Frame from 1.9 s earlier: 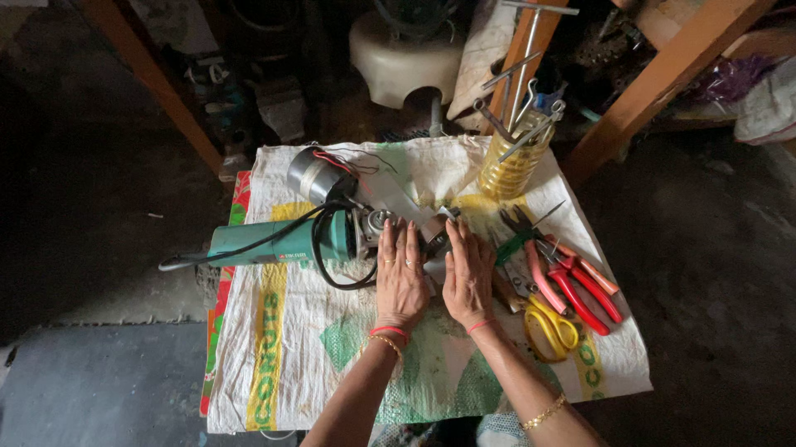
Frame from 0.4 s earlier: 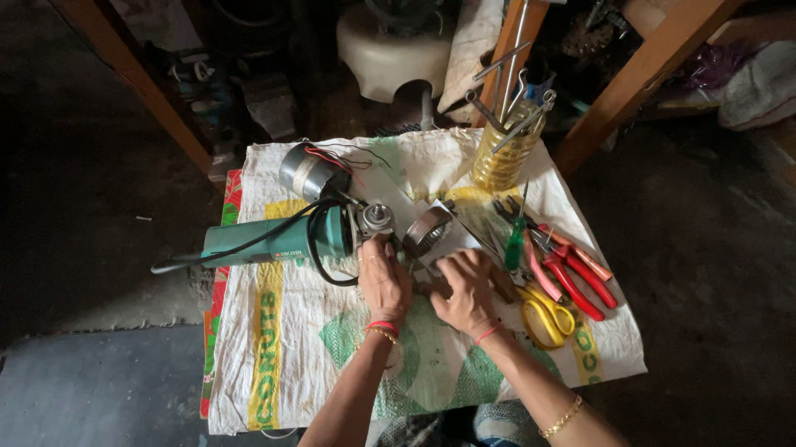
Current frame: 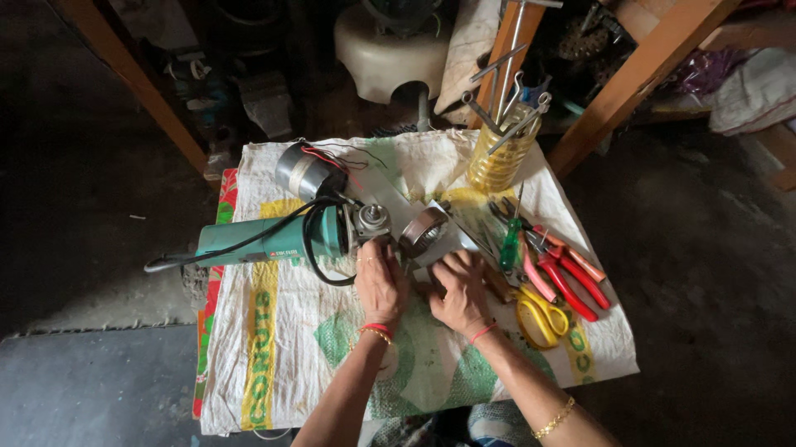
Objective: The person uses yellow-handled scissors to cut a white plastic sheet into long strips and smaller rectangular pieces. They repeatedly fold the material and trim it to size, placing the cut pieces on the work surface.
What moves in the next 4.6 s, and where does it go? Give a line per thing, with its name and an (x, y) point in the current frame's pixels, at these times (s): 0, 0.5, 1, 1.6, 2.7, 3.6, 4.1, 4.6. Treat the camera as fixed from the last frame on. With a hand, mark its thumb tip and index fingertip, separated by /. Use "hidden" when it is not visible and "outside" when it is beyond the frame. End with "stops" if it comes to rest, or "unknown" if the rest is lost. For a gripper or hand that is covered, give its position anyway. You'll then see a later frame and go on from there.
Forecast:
white plastic sheet: (413, 217) (413, 217) (413, 217) (413, 217) (424, 218) (431, 228) (455, 206) (460, 233)
left hand: (389, 248)/(387, 241) (417, 279)/(414, 266) (416, 271)/(413, 273) (416, 274)/(413, 273) (423, 285)/(413, 268) (419, 227)/(414, 223) (422, 224)/(411, 220) (445, 293)/(439, 288)
right hand: (435, 291)/(438, 278) (438, 273)/(440, 274) (435, 271)/(436, 270) (432, 276)/(436, 271) (455, 247)/(463, 241) (453, 246)/(466, 238) (484, 242)/(492, 251) (500, 286)/(501, 295)

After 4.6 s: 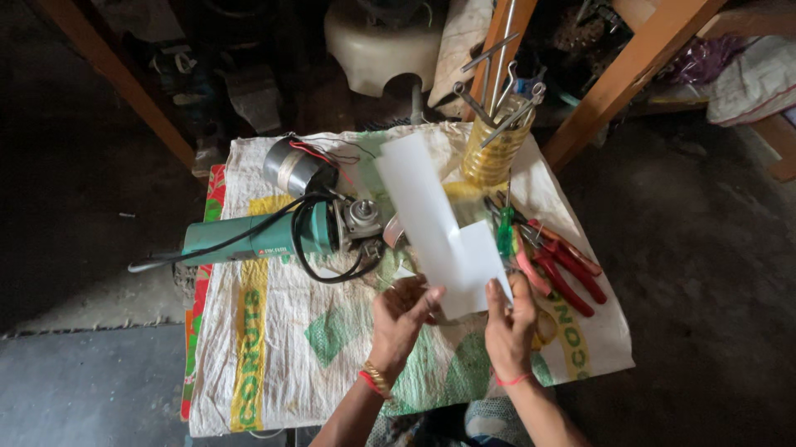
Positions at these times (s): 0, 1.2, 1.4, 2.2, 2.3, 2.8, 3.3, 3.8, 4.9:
white plastic sheet: (438, 231) (386, 257) (393, 248) (421, 314) (424, 313) (427, 318) (441, 251) (423, 225) (432, 222)
small white plastic piece: (403, 272) (455, 279) (464, 280) (483, 264) (485, 262) (497, 253) (552, 254) hidden (434, 292)
left hand: (436, 289)/(431, 284) (375, 314)/(372, 306) (378, 308)/(377, 299) (384, 330)/(386, 312) (389, 330)/(392, 309) (407, 311)/(401, 309) (418, 273)/(414, 279) (411, 257)/(411, 263) (424, 286)/(424, 287)
right hand: (492, 282)/(493, 291) (428, 285)/(428, 278) (448, 285)/(456, 286) (445, 282)/(461, 268) (444, 283)/(461, 271) (486, 261)/(497, 243) (551, 258)/(553, 261) (448, 320)/(454, 320) (440, 307)/(445, 290)

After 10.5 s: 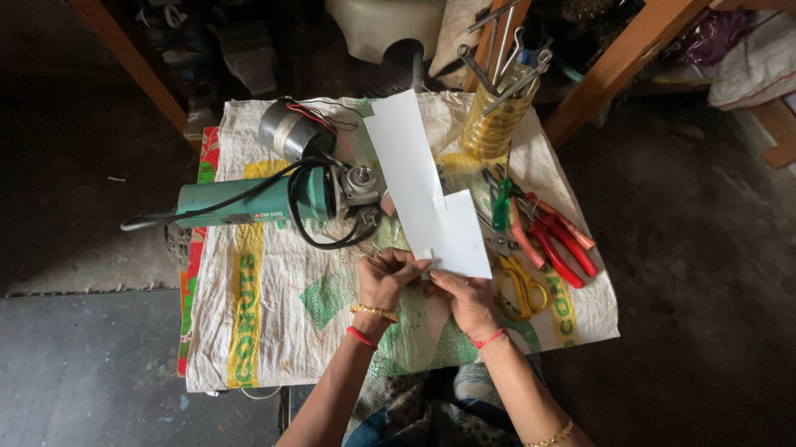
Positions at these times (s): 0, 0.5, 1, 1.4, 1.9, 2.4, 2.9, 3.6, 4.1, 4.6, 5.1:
white plastic sheet: (424, 190) (417, 193) (412, 194) (400, 187) (392, 183) (392, 184) (394, 186) (393, 188) (396, 189) (382, 161) (402, 163)
yellow-handled scissors: (512, 269) (512, 269) (512, 269) (512, 269) (512, 269) (505, 274) (503, 277) (501, 283) (511, 310) (457, 337) (470, 325)
small white plastic piece: (427, 258) (421, 259) (420, 258) (410, 248) (399, 243) (399, 244) (399, 246) (398, 247) (400, 248) (397, 226) (415, 229)
left hand: (423, 262)/(418, 266) (413, 264)/(416, 266) (417, 265)/(415, 269) (408, 256)/(405, 260) (397, 253)/(393, 257) (397, 251)/(393, 256) (399, 253)/(394, 259) (398, 255)/(394, 259) (400, 255)/(394, 260) (396, 235)/(392, 240) (411, 238)/(409, 241)
right hand: (439, 277)/(434, 272) (432, 275)/(425, 273) (431, 276)/(424, 271) (427, 278)/(425, 271) (547, 262)/(556, 245) (508, 304)/(520, 268) (508, 310)/(519, 288) (509, 309)/(517, 283) (497, 353)/(510, 317) (491, 364)/(469, 350) (486, 368)/(470, 347)

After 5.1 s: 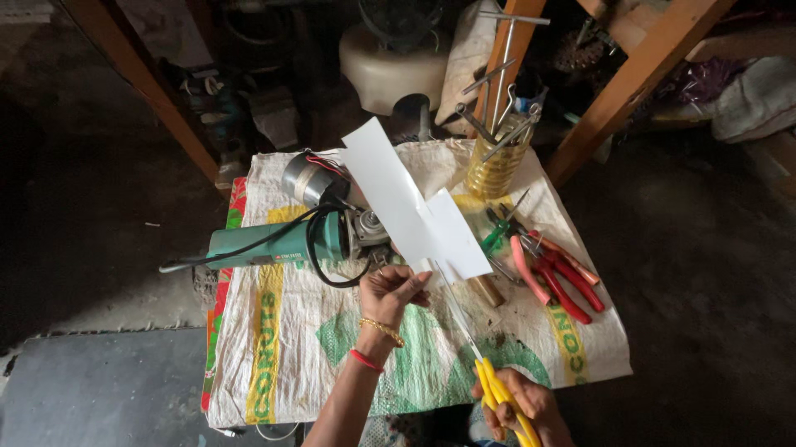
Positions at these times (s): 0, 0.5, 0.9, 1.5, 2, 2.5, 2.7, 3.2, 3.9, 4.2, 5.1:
white plastic sheet: (410, 206) (421, 213) (414, 211) (423, 228) (417, 247) (412, 229) (416, 228) (427, 222) (432, 217) (435, 220) (435, 226)
yellow-handled scissors: (480, 359) (478, 351) (478, 345) (475, 355) (463, 368) (462, 363) (462, 365) (464, 362) (464, 359) (465, 356) (461, 351)
small white plastic piece: (424, 266) (432, 275) (429, 272) (431, 293) hidden hidden hidden hidden hidden hidden hidden
left hand: (421, 275)/(419, 277) (433, 284)/(432, 286) (431, 282)/(428, 287) (423, 292)/(429, 291) (376, 306)/(378, 297) (416, 292)/(418, 287) (420, 292)/(419, 284) (427, 290)/(424, 283) (429, 286)/(427, 280) (432, 289)/(430, 283) (429, 283)/(427, 279)
right hand: (499, 405)/(483, 383) (503, 384)/(469, 377) (503, 378)/(472, 375) (491, 384)/(469, 374) (477, 398)/(467, 392) (472, 396)/(462, 394) (477, 397)/(465, 394) (477, 397)/(456, 385) (470, 386)/(461, 379) (466, 383)/(460, 377) (470, 379)/(458, 369)

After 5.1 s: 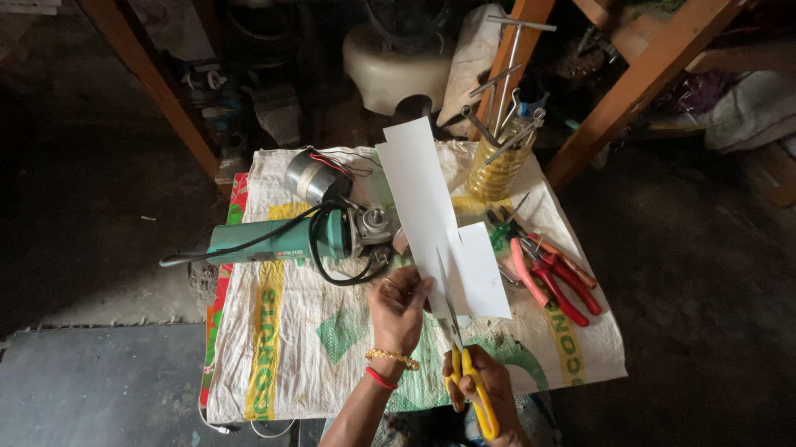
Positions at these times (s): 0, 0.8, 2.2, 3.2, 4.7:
white plastic sheet: (435, 223) (443, 235) (452, 261) (457, 273) (439, 204)
yellow-handled scissors: (459, 349) (463, 350) (462, 354) (463, 342) (450, 261)
left hand: (429, 281)/(427, 277) (432, 290)/(432, 287) (431, 277)/(434, 277) (438, 282)/(441, 288) (416, 199)/(417, 213)
right hand: (467, 377)/(455, 367) (461, 373)/(461, 377) (458, 372)/(453, 373) (462, 367)/(458, 368) (459, 281)/(449, 291)

